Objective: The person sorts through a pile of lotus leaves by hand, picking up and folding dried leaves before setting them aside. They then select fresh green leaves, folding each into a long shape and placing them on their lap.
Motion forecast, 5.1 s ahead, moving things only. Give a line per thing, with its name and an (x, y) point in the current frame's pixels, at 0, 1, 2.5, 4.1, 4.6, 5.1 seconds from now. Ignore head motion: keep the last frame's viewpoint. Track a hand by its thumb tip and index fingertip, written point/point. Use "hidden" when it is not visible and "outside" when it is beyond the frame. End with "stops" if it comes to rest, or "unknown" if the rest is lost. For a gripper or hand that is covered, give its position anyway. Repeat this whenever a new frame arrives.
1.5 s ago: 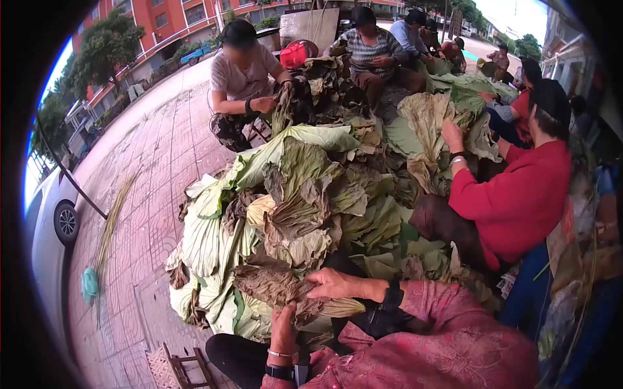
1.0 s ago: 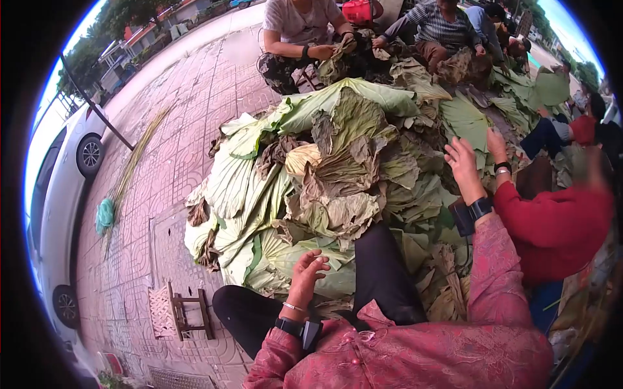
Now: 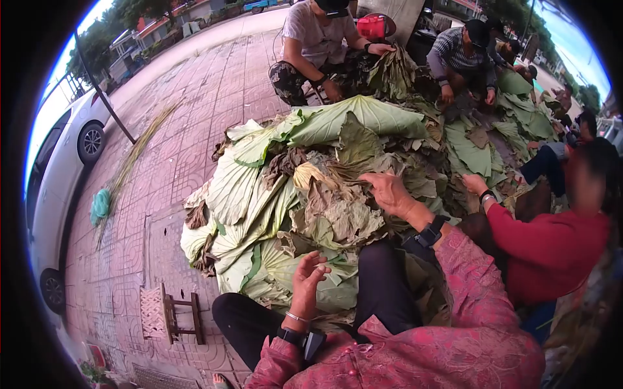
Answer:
olive-brown withered lotus leaf: (356, 156) (283, 275) hidden hidden hidden hidden
tan crinkled dried lotus leaf: (331, 204) (331, 204) (308, 206) (274, 281) (296, 285) (296, 294)
left hand: (323, 267)/(318, 253) (296, 286)/(290, 269) (297, 254)/(292, 249) (278, 286)/(280, 277) (263, 286)/(284, 272) (282, 288)/(295, 282)
right hand: (370, 190)/(362, 180) (338, 302)/(320, 269) (329, 195)/(330, 181) (311, 315)/(304, 309) (314, 283)/(309, 276) (314, 307)/(296, 285)

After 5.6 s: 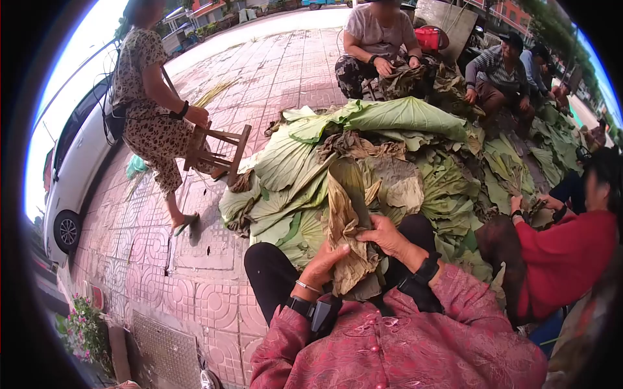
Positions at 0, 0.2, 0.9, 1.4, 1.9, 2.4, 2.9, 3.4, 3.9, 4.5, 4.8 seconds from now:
tan crinkled dried lotus leaf: (349, 229) (343, 227) (351, 207) hidden hidden hidden hidden hidden hidden hidden hidden
tan and olive dried lotus leaf: (371, 194) (371, 194) (371, 194) (371, 194) (360, 205) (351, 198) (353, 231) (365, 246) (390, 246) (484, 280) (483, 308)
left hand: (343, 242)/(350, 229) (349, 245)/(349, 237) (333, 227)/(334, 219) (342, 233)/(341, 229) (365, 226)/(361, 225) (339, 233)/(339, 224) (321, 235)/(324, 225) (354, 245)/(347, 236) (359, 242)/(357, 229) (348, 247)/(348, 240) (358, 256)/(358, 250)
right hand: (357, 237)/(353, 224) (357, 236)/(358, 220) (371, 238)/(370, 223) (489, 139)/(492, 143) (386, 191)/(391, 179) (370, 186)/(376, 186) (357, 209)/(350, 206) (353, 221)/(354, 213) (363, 251)/(366, 233) (486, 278)/(497, 265) (455, 313)/(469, 299)

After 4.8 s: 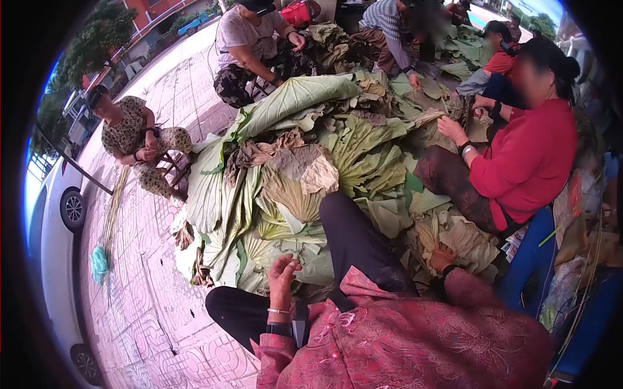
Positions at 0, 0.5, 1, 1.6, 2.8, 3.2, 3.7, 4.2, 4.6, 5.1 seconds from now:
tan and olive dried lotus leaf: (458, 243) (456, 228) (456, 228) hidden hidden hidden hidden hidden hidden hidden
grey-beige dried lotus leaf: (300, 178) (300, 178) (300, 178) (427, 221) (439, 227) (439, 227) hidden hidden hidden hidden
wrinkled yellow-green lotus leaf: (365, 156) (365, 156) (365, 156) (365, 156) (366, 144) (369, 119) (269, 219) (274, 246) (279, 244) (372, 75)
left hand: (293, 263)/(291, 256) (292, 264)/(292, 258) (286, 261)/(287, 255) (288, 261)/(289, 256) (289, 264)/(290, 260) (284, 261)/(283, 254) (281, 261)/(224, 224) (261, 254)/(250, 243) (267, 246)/(261, 234) (273, 248)/(273, 244)
right hand: (432, 260)/(439, 239) (394, 208)/(399, 183) (324, 195)/(307, 190) (446, 248)/(440, 238) (349, 170)/(349, 154) (388, 91)/(381, 79) (281, 194)/(264, 180) (303, 265)/(290, 220) (292, 265)/(285, 251) (391, 49)/(389, 49)

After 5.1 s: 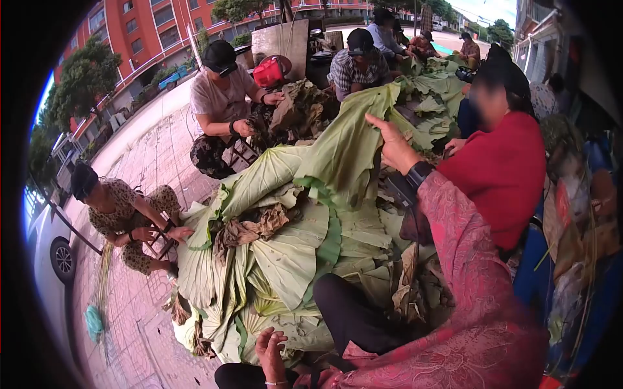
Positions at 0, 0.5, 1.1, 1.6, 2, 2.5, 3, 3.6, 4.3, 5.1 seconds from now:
crumpled brown dried lotus leaf: (251, 229) (251, 229) (251, 229) (237, 234) (283, 245) (433, 292) (398, 278) hidden hidden hidden
pale green fan-shaped lotus leaf: (297, 258) (297, 258) (297, 258) (297, 258) (297, 258) (297, 258) (297, 258) (297, 258) (240, 258) (191, 367)
left hand: (275, 335)/(273, 329) (290, 336)/(290, 331) (288, 325)/(289, 321) (293, 322)/(293, 318) (297, 325)/(297, 321) (302, 335)/(303, 331) (296, 333)/(295, 327) (285, 303)/(275, 300) (291, 281)/(290, 276) (254, 314)/(260, 301)
right hand: (367, 123)/(364, 122) (333, 246)/(332, 239) (270, 241)/(252, 218) (258, 237)/(258, 232) (317, 255)/(318, 248) (431, 310)/(428, 303) (392, 307)/(395, 291) (306, 268)/(302, 252) (279, 247)/(278, 244) (307, 315)/(276, 326)

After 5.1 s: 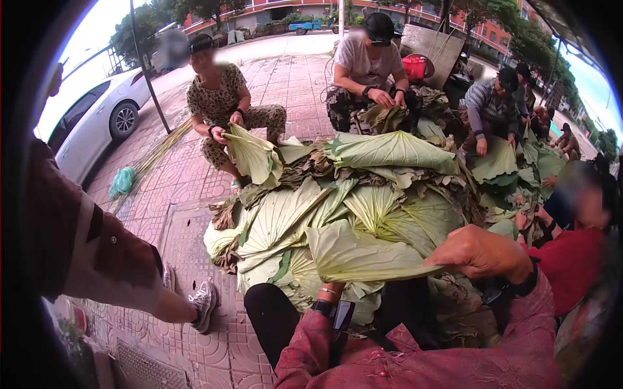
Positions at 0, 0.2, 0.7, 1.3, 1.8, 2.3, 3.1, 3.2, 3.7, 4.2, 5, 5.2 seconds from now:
pale green fan-shaped lotus leaf: (365, 256) (359, 259) (347, 301) (354, 305) (361, 292) (352, 290) (363, 288) (361, 287) (358, 287) (375, 293) hidden hidden
left hand: (332, 255)/(342, 247) (321, 258)/(334, 250) (303, 282)/(318, 275) (306, 279)/(322, 274) (334, 286)/(342, 278) (336, 279)/(336, 274) (346, 275)/(344, 272) (343, 275)/(342, 271) (341, 272)/(341, 270) (335, 277)/(340, 272) (337, 284)/(336, 283) (342, 286)/(340, 283)
right hand: (454, 260)/(427, 258) (429, 256)/(400, 258) (351, 283)/(330, 256) (362, 284)/(354, 271) (371, 268)/(366, 261) (363, 290)/(354, 286) (363, 310)/(359, 297) (363, 310)/(358, 297) (360, 324)/(352, 309) (374, 319)/(369, 304) (485, 201)/(497, 201) (444, 244)/(447, 237)

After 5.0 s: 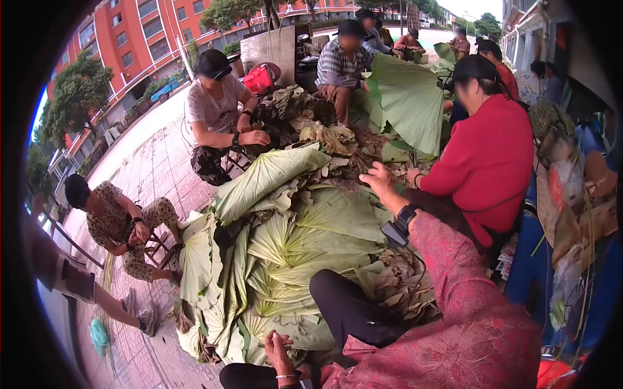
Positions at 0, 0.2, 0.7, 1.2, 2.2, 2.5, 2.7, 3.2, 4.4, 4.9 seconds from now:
large green veined lotus leaf: (336, 216) (336, 216) (336, 216) (336, 216) (336, 216) (336, 216) (336, 216) (336, 216) (314, 203) (209, 319)
left hand: (274, 334)/(276, 332) (279, 334)/(279, 330) (275, 321)/(275, 318) (276, 294)/(275, 292) (296, 309)/(296, 307) (294, 317)/(294, 313) (297, 319)/(297, 316) (299, 315)/(300, 311) (288, 315)/(284, 308) (273, 328)/(207, 310)
right hand: (361, 175)/(377, 163) (344, 242)/(345, 231) (304, 285)/(297, 273) (301, 272)/(295, 257) (313, 228)/(310, 222) (294, 255)/(290, 243) (292, 254)/(289, 237) (304, 231)/(303, 212) (306, 192)/(301, 179) (259, 331)/(242, 324)

